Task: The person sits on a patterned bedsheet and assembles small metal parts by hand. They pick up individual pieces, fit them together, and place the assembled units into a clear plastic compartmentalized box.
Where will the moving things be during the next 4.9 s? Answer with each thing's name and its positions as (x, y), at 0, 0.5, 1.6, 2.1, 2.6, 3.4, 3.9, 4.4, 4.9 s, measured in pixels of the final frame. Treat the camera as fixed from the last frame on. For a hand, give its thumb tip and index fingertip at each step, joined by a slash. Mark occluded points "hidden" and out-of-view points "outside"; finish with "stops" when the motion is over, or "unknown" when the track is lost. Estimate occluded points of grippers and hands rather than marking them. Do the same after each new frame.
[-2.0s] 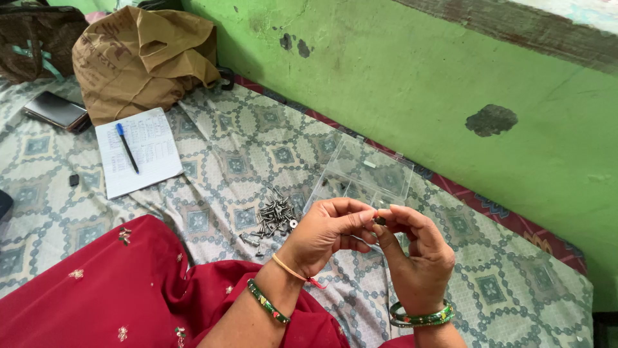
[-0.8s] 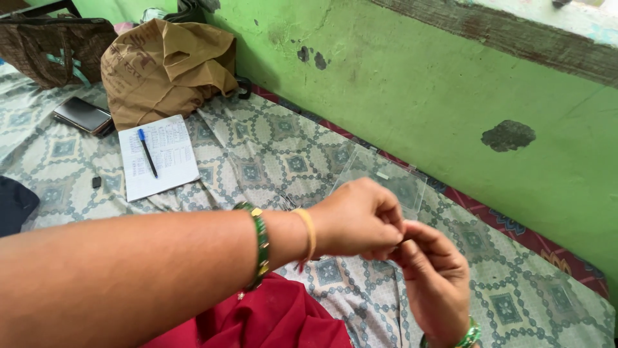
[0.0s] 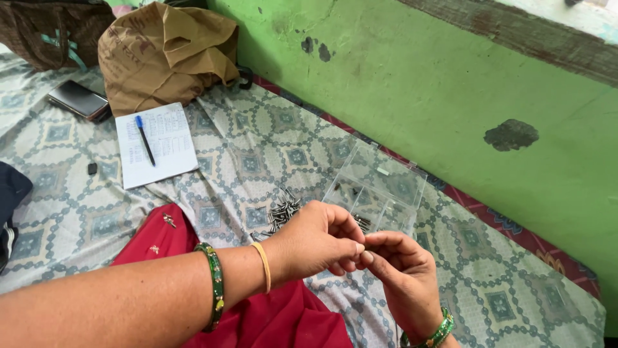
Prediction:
small dark round-headed metal fastener: (366, 251) (369, 240) (375, 240) (373, 234) (371, 233) (389, 223) (390, 222) hidden hidden
left hand: (359, 245)/(360, 246) (361, 239)/(370, 238) (292, 288)/(290, 269) (279, 341)/(268, 338) (307, 336)/(306, 330) (372, 252)/(369, 254) (386, 224)/(386, 222) (373, 231)/(374, 230) (370, 229)/(374, 229)
right hand: (372, 257)/(371, 239) (379, 249)/(379, 232) (378, 251)/(372, 231) (376, 246)/(372, 226) (375, 244)/(371, 226) (392, 229)/(388, 214) (396, 230)/(392, 221) (384, 239)/(381, 228) (383, 236)/(376, 226)

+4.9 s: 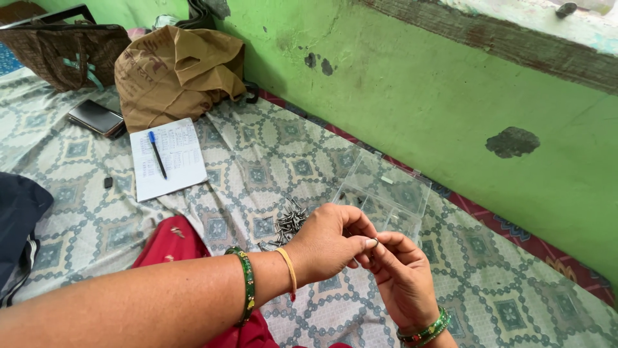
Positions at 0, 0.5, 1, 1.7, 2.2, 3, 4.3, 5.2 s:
left hand: (368, 239)/(373, 239) (356, 241)/(360, 243) (357, 238)/(365, 237) (361, 245)/(367, 241) (362, 244)/(367, 240) (367, 247)/(365, 242) (355, 243)/(360, 236) (355, 243)/(359, 241)

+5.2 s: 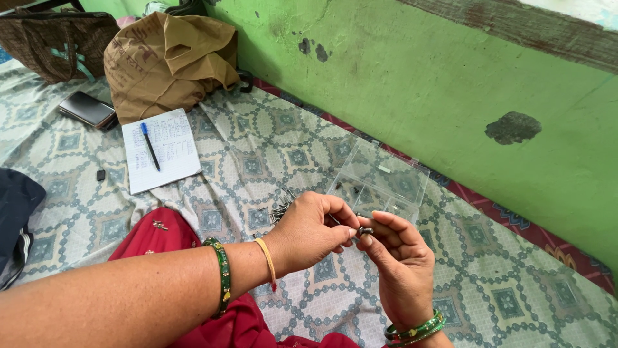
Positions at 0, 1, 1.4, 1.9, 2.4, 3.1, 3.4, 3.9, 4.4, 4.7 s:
thin metal pin: (334, 219) (338, 224) (336, 236) (335, 251) (335, 262) hidden hidden hidden hidden hidden
left hand: (353, 231)/(357, 229) (364, 237)/(358, 235) (354, 230)/(363, 229) (355, 220)/(358, 234) (359, 218)/(360, 247) (360, 226)/(347, 252) (360, 226)/(347, 253) (354, 232)/(351, 257) (347, 211)/(341, 238) (341, 209)/(333, 236)
right hand: (370, 239)/(376, 213) (366, 243)/(377, 215) (369, 241)/(380, 213) (369, 244)/(383, 216) (367, 250)/(384, 219) (365, 254)/(381, 223) (364, 254)/(381, 223) (363, 251)/(368, 232) (380, 225)/(374, 215) (365, 227)/(361, 223)

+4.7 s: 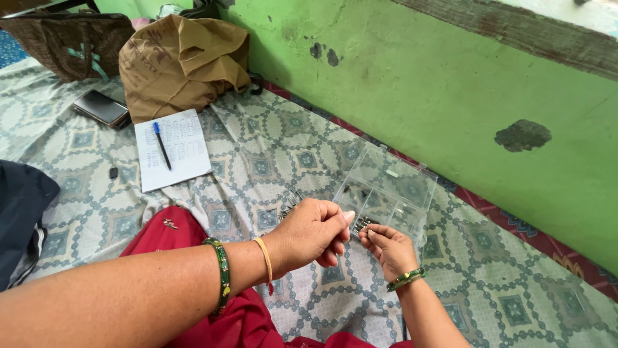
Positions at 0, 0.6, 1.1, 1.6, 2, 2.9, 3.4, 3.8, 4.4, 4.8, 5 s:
small silver cylindrical metal fastener: hidden hidden hidden hidden hidden (337, 229) (360, 230) (363, 232) (369, 237) (368, 231) (370, 236)
left hand: (351, 214)/(343, 240) (311, 205)/(306, 232) (301, 212)/(294, 239) (300, 214)/(294, 240) (310, 214)/(302, 240) (331, 221)/(329, 219) (353, 227)/(352, 232) (353, 216)/(351, 238) (358, 221)/(354, 254) (357, 226)/(362, 248) (360, 220)/(358, 243)
right hand: (371, 231)/(368, 227) (369, 190)/(375, 181) (287, 253)/(292, 258) (312, 253)/(307, 248) (266, 253)/(260, 243) (348, 233)/(345, 225) (370, 237)/(368, 225) (369, 242)/(374, 225) (368, 248)/(385, 220) (369, 241)/(375, 222) (365, 242)/(371, 224)

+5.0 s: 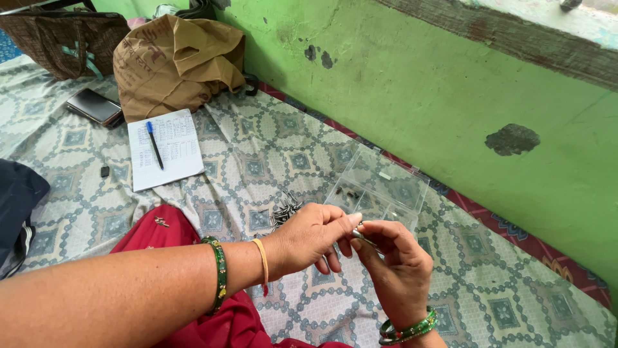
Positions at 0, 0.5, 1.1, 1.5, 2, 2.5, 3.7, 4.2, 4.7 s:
small silver cylindrical metal fastener: (363, 238) (364, 237) (355, 230) (351, 230) (353, 230) (352, 229) (348, 229) stops
left hand: (353, 222)/(351, 245) (351, 229)/(349, 242) (344, 222)/(344, 236) (346, 214)/(342, 240) (346, 227)/(345, 235) (344, 228)/(345, 233) stops
right hand: (358, 244)/(364, 226) (356, 244)/(361, 226) (363, 239)/(359, 229) (360, 242)/(357, 229) (363, 240)/(359, 227) (361, 241)/(360, 225) (361, 237)/(357, 226) (355, 242)/(357, 227) (353, 241)/(346, 229)

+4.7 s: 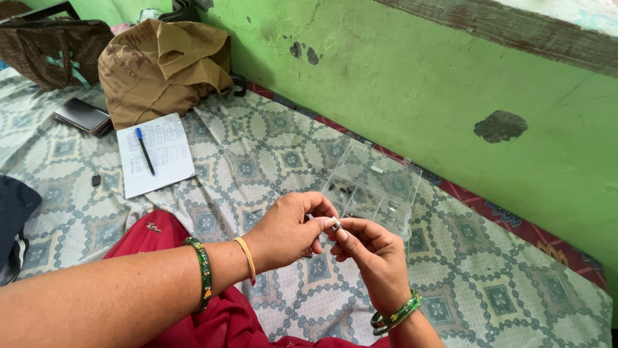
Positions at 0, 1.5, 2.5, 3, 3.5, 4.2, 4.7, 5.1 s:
small silver cylindrical metal fastener: (336, 225) (346, 224) (344, 224) (351, 226) (347, 227) (347, 230) (347, 231) (347, 225)
thin metal pin: hidden (315, 255) (315, 254) (317, 226) (317, 225) hidden hidden hidden
left hand: (331, 221)/(334, 224) (338, 224)/(340, 227) (337, 223)/(339, 226) (334, 230)/(343, 226) (333, 229)/(348, 224) (349, 229)/(348, 230) (338, 222)/(348, 228) (335, 218)/(338, 228)
right hand: (344, 235)/(336, 224) (355, 233)/(358, 218) (353, 234)/(353, 220) (352, 233)/(364, 206) (347, 235)/(359, 208) (343, 239)/(356, 211) (341, 238)/(354, 213) (348, 236)/(360, 210)

